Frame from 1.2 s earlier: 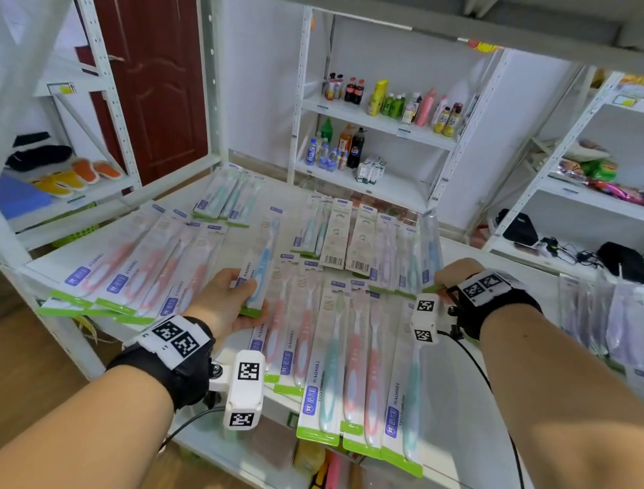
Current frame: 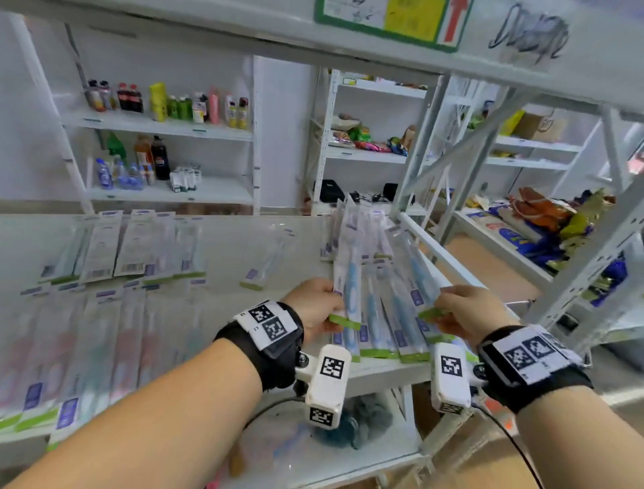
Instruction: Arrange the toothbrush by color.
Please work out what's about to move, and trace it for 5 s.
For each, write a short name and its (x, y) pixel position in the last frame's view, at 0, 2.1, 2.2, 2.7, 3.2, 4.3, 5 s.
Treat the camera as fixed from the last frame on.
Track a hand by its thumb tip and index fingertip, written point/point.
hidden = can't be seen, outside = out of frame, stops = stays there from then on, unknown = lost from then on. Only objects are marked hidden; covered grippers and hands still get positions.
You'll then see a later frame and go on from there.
teal toothbrush pack: (269, 258) (266, 247) (251, 235) (48, 295) outside outside outside
teal toothbrush pack: (176, 331) (176, 331) (176, 331) (176, 331) (181, 340) (116, 284) outside
left hand: (338, 306)/(347, 302) (254, 260)/(251, 267) (240, 254)/(244, 259) (46, 329)/(49, 325) outside outside outside
right hand: (436, 301)/(431, 295) (319, 256)/(318, 249) (306, 263)/(303, 257) (203, 328)/(206, 316) (168, 364)/(204, 351) (116, 306)/(130, 296) outside

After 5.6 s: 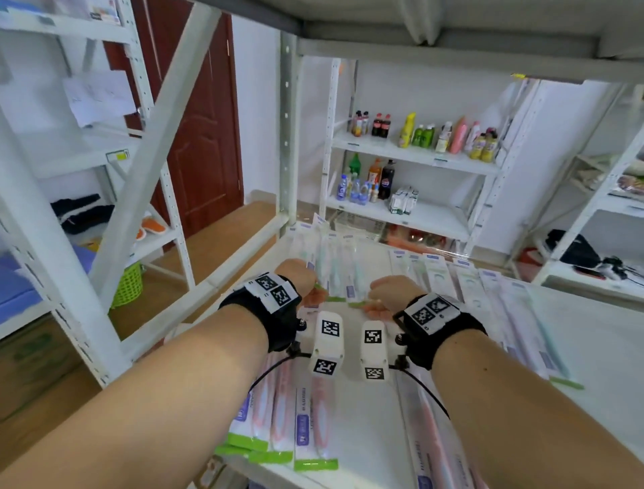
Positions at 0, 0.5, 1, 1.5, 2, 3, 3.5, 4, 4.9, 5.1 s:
pink toothbrush pack: (423, 429) (423, 429) (416, 423) (408, 416) (400, 410) (249, 336) (240, 327) hidden hidden hidden
pink toothbrush pack: (481, 460) (481, 460) (465, 450) (450, 439) (435, 429) (385, 353) (305, 358) hidden hidden hidden
left hand: (316, 279)/(319, 276) (327, 262)/(320, 284) (404, 366)/(408, 361) (459, 452)/(407, 399) outside (227, 410)/(245, 411) (216, 366)/(208, 395) (285, 357)/(286, 326) outside outside
right hand: (371, 283)/(372, 294) (402, 301)/(401, 289) (485, 378)/(481, 370) (495, 436)/(490, 436) outside/(462, 475) (397, 435)/(406, 417) (298, 393)/(315, 389) (380, 391)/(387, 383) outside outside

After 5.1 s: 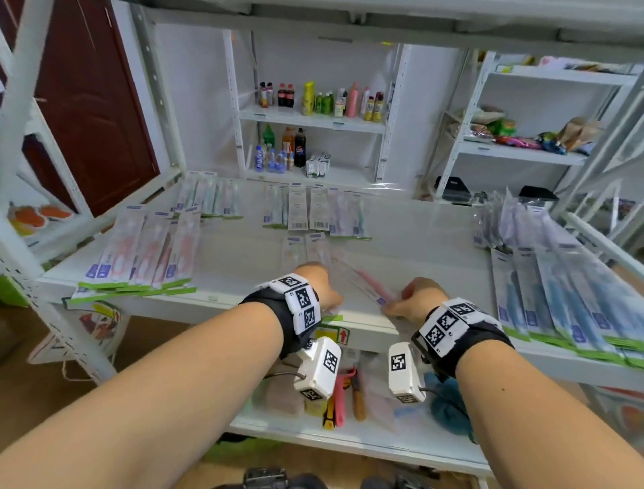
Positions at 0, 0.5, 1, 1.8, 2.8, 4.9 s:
pink toothbrush pack: (321, 264) (339, 262) (327, 244) (148, 239) hidden hidden
pink toothbrush pack: (366, 283) (385, 279) (402, 259) (217, 250) hidden hidden
teal toothbrush pack: (295, 257) (295, 257) hidden hidden (305, 274) (323, 191)
teal toothbrush pack: hidden hidden hidden hidden (248, 199) (290, 192)
left hand: (338, 302)/(324, 296) (345, 306)/(324, 295) (312, 261)/(314, 265) (147, 248)/(155, 255) (255, 238)/(260, 231) (278, 201)/(279, 209)
right hand: (377, 309)/(401, 312) (397, 310)/(413, 292) (412, 288)/(415, 291) (244, 270)/(243, 272) (315, 296)/(336, 295) (324, 203)/(326, 197)

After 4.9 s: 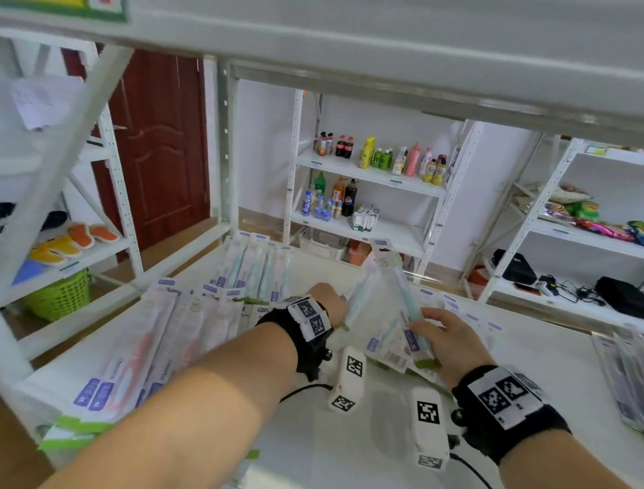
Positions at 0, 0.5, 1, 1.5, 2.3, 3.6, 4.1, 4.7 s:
teal toothbrush pack: (406, 302) (301, 275) (279, 269) hidden hidden hidden hidden hidden
teal toothbrush pack: (360, 292) (255, 265) hidden hidden hidden hidden hidden hidden
purple toothbrush pack: (419, 344) (419, 344) (419, 344) (441, 343) (472, 343) outside outside outside
teal toothbrush pack: hidden hidden hidden hidden (416, 325) (426, 415) (434, 403) (454, 411)
purple toothbrush pack: hidden hidden hidden hidden (436, 341) (469, 442) (482, 435) (482, 435)
teal toothbrush pack: hidden hidden hidden hidden (489, 335) (520, 417) hidden hidden
bunch of pink and teal toothbrush packs: hidden hidden hidden hidden (450, 336) (513, 471) (510, 485) (510, 485)
left hand: (342, 302)/(342, 313) (246, 277)/(243, 276) unknown
right hand: (407, 321)/(410, 311) (311, 293)/(305, 289) (291, 292)/(297, 279) (358, 288)/(362, 274) (449, 362)/(467, 337) (483, 479)/(486, 435) (514, 475)/(534, 488) (554, 456)/(559, 478)

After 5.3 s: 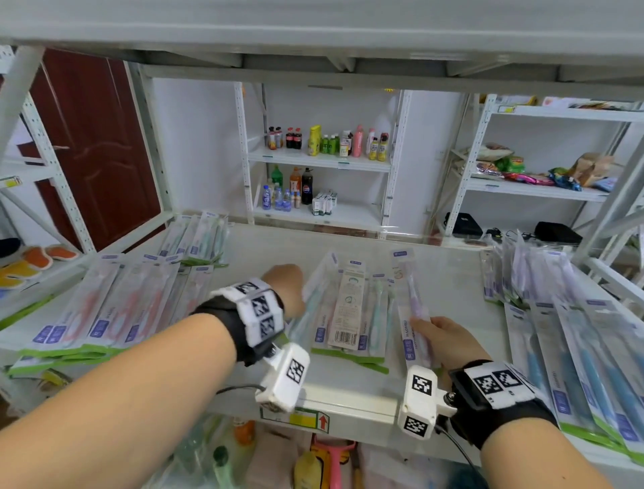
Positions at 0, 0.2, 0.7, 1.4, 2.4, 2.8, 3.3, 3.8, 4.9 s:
purple toothbrush pack: (412, 308) (414, 307) (411, 307) (411, 307) (419, 298) (407, 266) (550, 275) (598, 265) hidden
teal toothbrush pack: (313, 300) (284, 299) (291, 295) stops
purple toothbrush pack: (349, 305) (349, 305) (350, 293) (318, 283) (293, 288) (319, 268) (424, 259) (491, 258) (494, 262)
left hand: (298, 299)/(295, 291) (269, 314)/(272, 306) (375, 338)/(347, 329) (301, 315)/(303, 313) (275, 327)/(288, 316) (299, 300)/(309, 297) (398, 282)/(408, 285) (466, 287)/(477, 283) (470, 289)/(461, 281)
right hand: (409, 317)/(410, 329) (410, 317)/(411, 328) (409, 317)/(411, 325) (408, 318)/(411, 327) (420, 310)/(428, 305) (415, 276)/(415, 274) (549, 298)/(540, 294) (607, 271)/(610, 271) (546, 261)/(537, 253)

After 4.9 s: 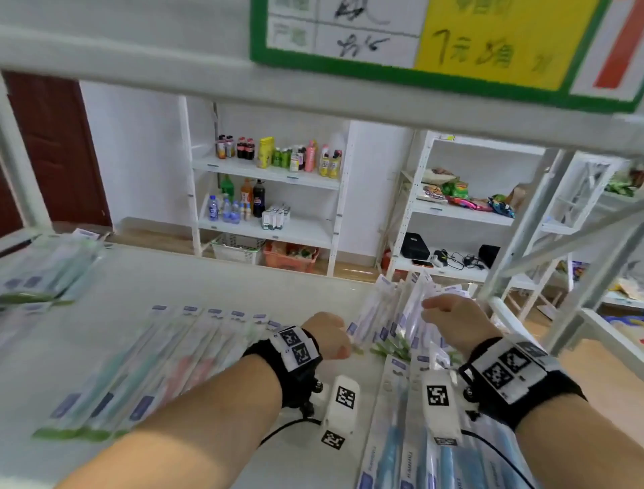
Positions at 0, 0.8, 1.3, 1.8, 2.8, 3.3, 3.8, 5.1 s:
teal toothbrush pack: (246, 373) (246, 373) (263, 386) (288, 401) (310, 359) (168, 324) (80, 275) (13, 275)
teal toothbrush pack: (220, 374) (220, 374) (220, 374) (235, 370) (227, 361) (84, 338) outside outside
left hand: (344, 341)/(343, 328) (176, 365)/(194, 356) (195, 388)/(218, 370) (226, 413)/(206, 405) (205, 376)/(217, 392) (55, 361)/(52, 368) outside (64, 343)/(57, 337)
right hand: (423, 311)/(419, 301) (210, 402)/(247, 396) (253, 415)/(269, 423) (301, 425)/(318, 431) (320, 386)/(315, 400) (200, 347)/(186, 349) (100, 293)/(113, 281) (178, 323)/(167, 316)

